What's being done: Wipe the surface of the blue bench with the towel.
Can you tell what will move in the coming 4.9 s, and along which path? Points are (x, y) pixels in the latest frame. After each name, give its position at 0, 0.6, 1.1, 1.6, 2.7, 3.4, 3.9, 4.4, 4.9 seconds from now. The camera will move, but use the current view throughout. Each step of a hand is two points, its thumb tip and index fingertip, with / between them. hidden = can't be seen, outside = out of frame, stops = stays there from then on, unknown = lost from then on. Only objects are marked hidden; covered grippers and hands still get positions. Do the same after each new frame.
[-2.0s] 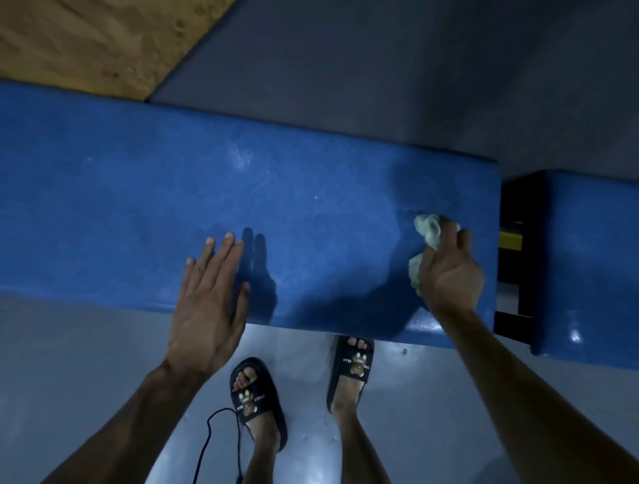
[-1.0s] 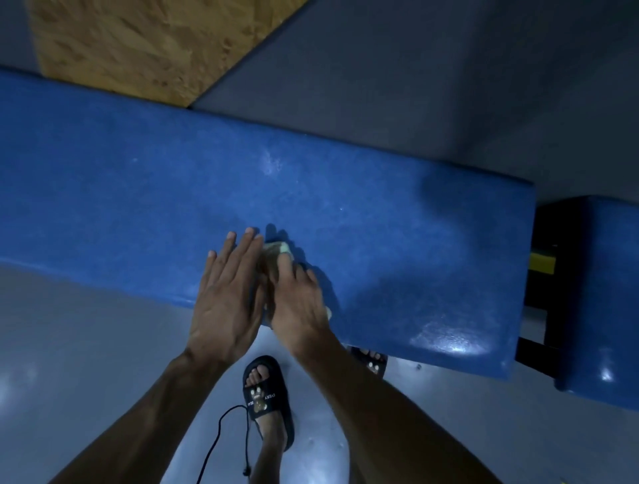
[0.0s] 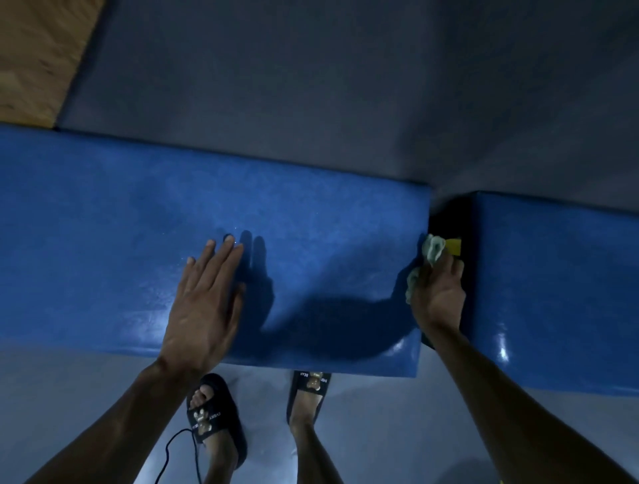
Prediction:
light green towel: (425, 264) (342, 238) (248, 230) (306, 216) (310, 225) (270, 182) (233, 178) (307, 188) (209, 216)
left hand: (239, 286)/(237, 247) (221, 278)/(217, 237) (166, 276)/(164, 234) (131, 273)/(130, 232) (179, 262)/(176, 221) (204, 283)/(211, 243) (210, 296)/(215, 253) (210, 304)/(211, 260) (210, 308)/(210, 257)
right hand: (423, 262)/(442, 251) (348, 260)/(350, 228) (235, 264)/(254, 226) (297, 231)/(319, 195) (321, 245)/(310, 208) (284, 209)/(273, 172) (236, 204)/(227, 168) (301, 207)/(303, 170) (213, 237)/(192, 211)

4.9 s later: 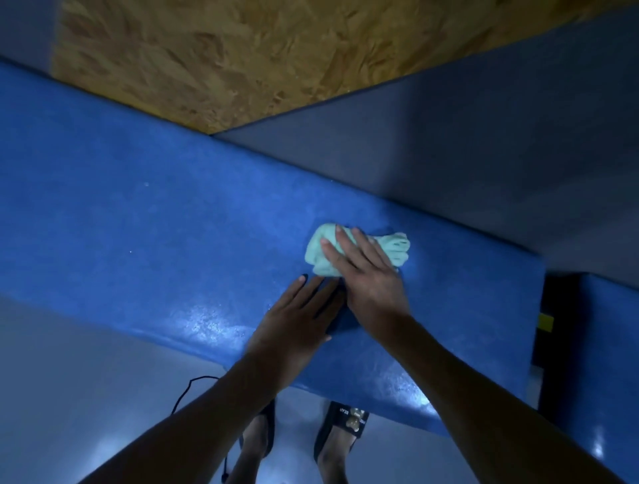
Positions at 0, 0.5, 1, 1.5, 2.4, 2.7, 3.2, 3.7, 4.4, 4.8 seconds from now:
light green towel: (345, 250) (328, 238) (315, 250) (327, 336) (261, 369) (182, 355) (133, 333) (123, 328) (37, 314) (143, 332)
left hand: (320, 338)/(333, 289) (320, 336)/(333, 300) (303, 360)/(322, 329) (286, 417)/(309, 376) (177, 411)/(171, 368) (140, 406)/(136, 367) (107, 379)/(98, 342) (65, 362)/(72, 327) (47, 355)/(36, 324) (28, 346)/(23, 315)
right hand: (346, 271)/(329, 241) (339, 255)/(316, 230) (331, 268)/(304, 241) (342, 352)/(309, 339) (254, 386)/(253, 396) (169, 370)/(187, 374) (130, 349)/(128, 358) (126, 342)/(113, 351) (27, 340)/(29, 343) (158, 349)/(123, 358)

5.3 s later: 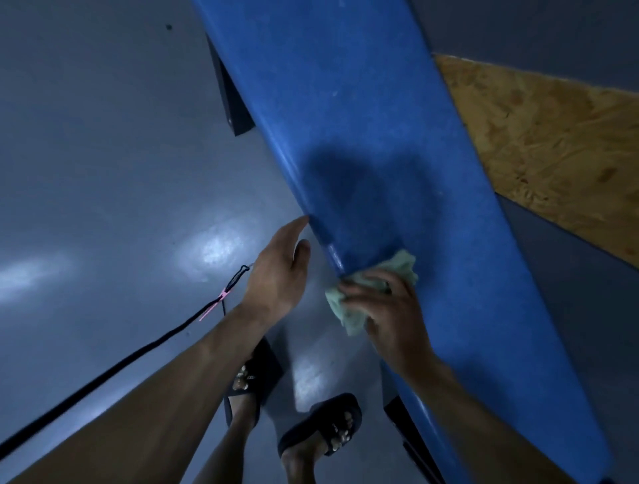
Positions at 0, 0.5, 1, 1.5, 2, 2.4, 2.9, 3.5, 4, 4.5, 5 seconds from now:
light green towel: (367, 289) (342, 235) (361, 255) (464, 406) (406, 280) (439, 344) (396, 226) (377, 194) (505, 388) (473, 281) (489, 313)
left hand: (301, 240)/(305, 214) (291, 247)/(290, 217) (333, 275)/(335, 244) (394, 311)/(374, 276) (385, 307)/(364, 273) (365, 283)/(350, 256) (358, 281)/(357, 255) (357, 279)/(351, 253) (400, 286)/(381, 257) (422, 285)/(411, 257) (413, 269)/(399, 245)
right hand: (364, 308)/(341, 299) (346, 253)/(321, 237) (348, 266)/(337, 258) (467, 419)/(447, 409) (412, 291)/(388, 282) (442, 357)/(426, 353) (399, 242)/(378, 232) (376, 199)/(358, 194) (498, 408)/(497, 404) (472, 297)/(456, 291) (491, 332)/(479, 326)

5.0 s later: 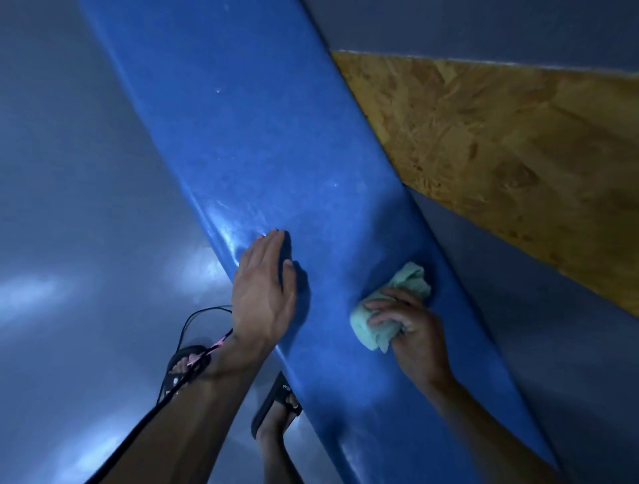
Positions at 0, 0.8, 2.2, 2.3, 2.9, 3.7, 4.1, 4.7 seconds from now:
light green towel: (386, 309) (380, 294) (403, 312) (437, 347) (464, 341) (388, 228) (392, 224) (348, 194)
left hand: (285, 260)/(280, 236) (279, 258)/(283, 237) (304, 266)/(303, 240) (317, 267)/(318, 243) (357, 273)/(360, 246) (292, 219)/(297, 192) (246, 202)/(253, 176) (192, 179)/(204, 156)
right hand: (390, 331)/(374, 324) (388, 315)/(367, 305) (414, 328)/(393, 314) (451, 369)/(426, 348) (463, 344)/(458, 339) (402, 242)/(382, 234) (410, 247)/(382, 223) (361, 218)/(338, 192)

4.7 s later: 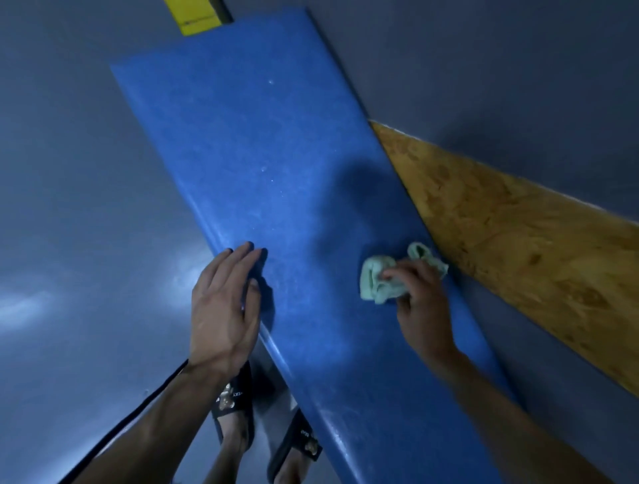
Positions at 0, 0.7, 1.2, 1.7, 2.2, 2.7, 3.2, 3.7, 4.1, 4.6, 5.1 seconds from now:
light green towel: (394, 275) (304, 301) (250, 285) (188, 200) (207, 231) (218, 232) (197, 185) (115, 57) (134, 94) (170, 138) (148, 104)
left hand: (249, 279)/(257, 249) (180, 267)/(188, 236) (152, 259)/(160, 231) (128, 242)/(133, 209) (103, 204)/(112, 175) (101, 175)/(110, 155) (90, 151)/(100, 134) (79, 118)/(85, 99) (76, 94)/(82, 76) (95, 100)/(107, 96) (104, 110)/(107, 96)
right hand: (407, 300)/(385, 275) (327, 323)/(295, 285) (271, 298)/(233, 277) (202, 205)/(176, 191) (221, 232)/(194, 226) (243, 236)/(206, 226) (223, 189)/(187, 178) (135, 58)/(110, 43) (143, 95)/(121, 83) (196, 149)/(157, 122) (157, 110)/(139, 104)

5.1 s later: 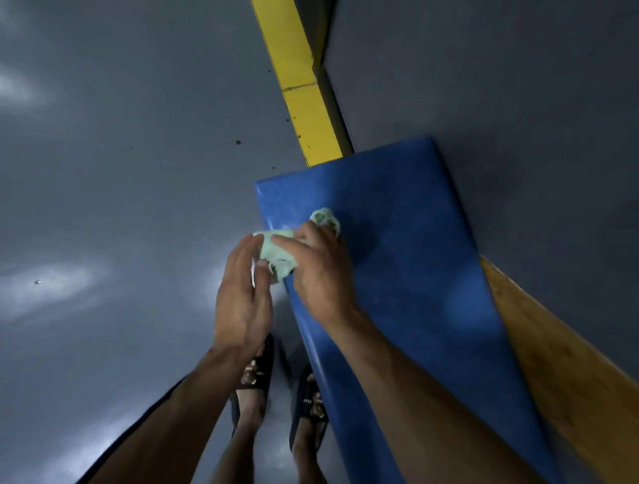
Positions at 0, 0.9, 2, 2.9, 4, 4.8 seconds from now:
light green towel: (290, 245) (358, 273) (351, 299) (344, 149) (480, 405) (435, 272)
left hand: (259, 261)/(257, 236) (302, 304)/(303, 278) (277, 233)/(285, 214) (246, 214)/(259, 194) (379, 318)/(386, 286) (310, 186)/(325, 163)
right hand: (299, 257)/(280, 240) (367, 276)/(351, 263) (360, 312)/(346, 285) (359, 166)/(356, 135) (481, 424)/(506, 403) (412, 273)/(457, 291)

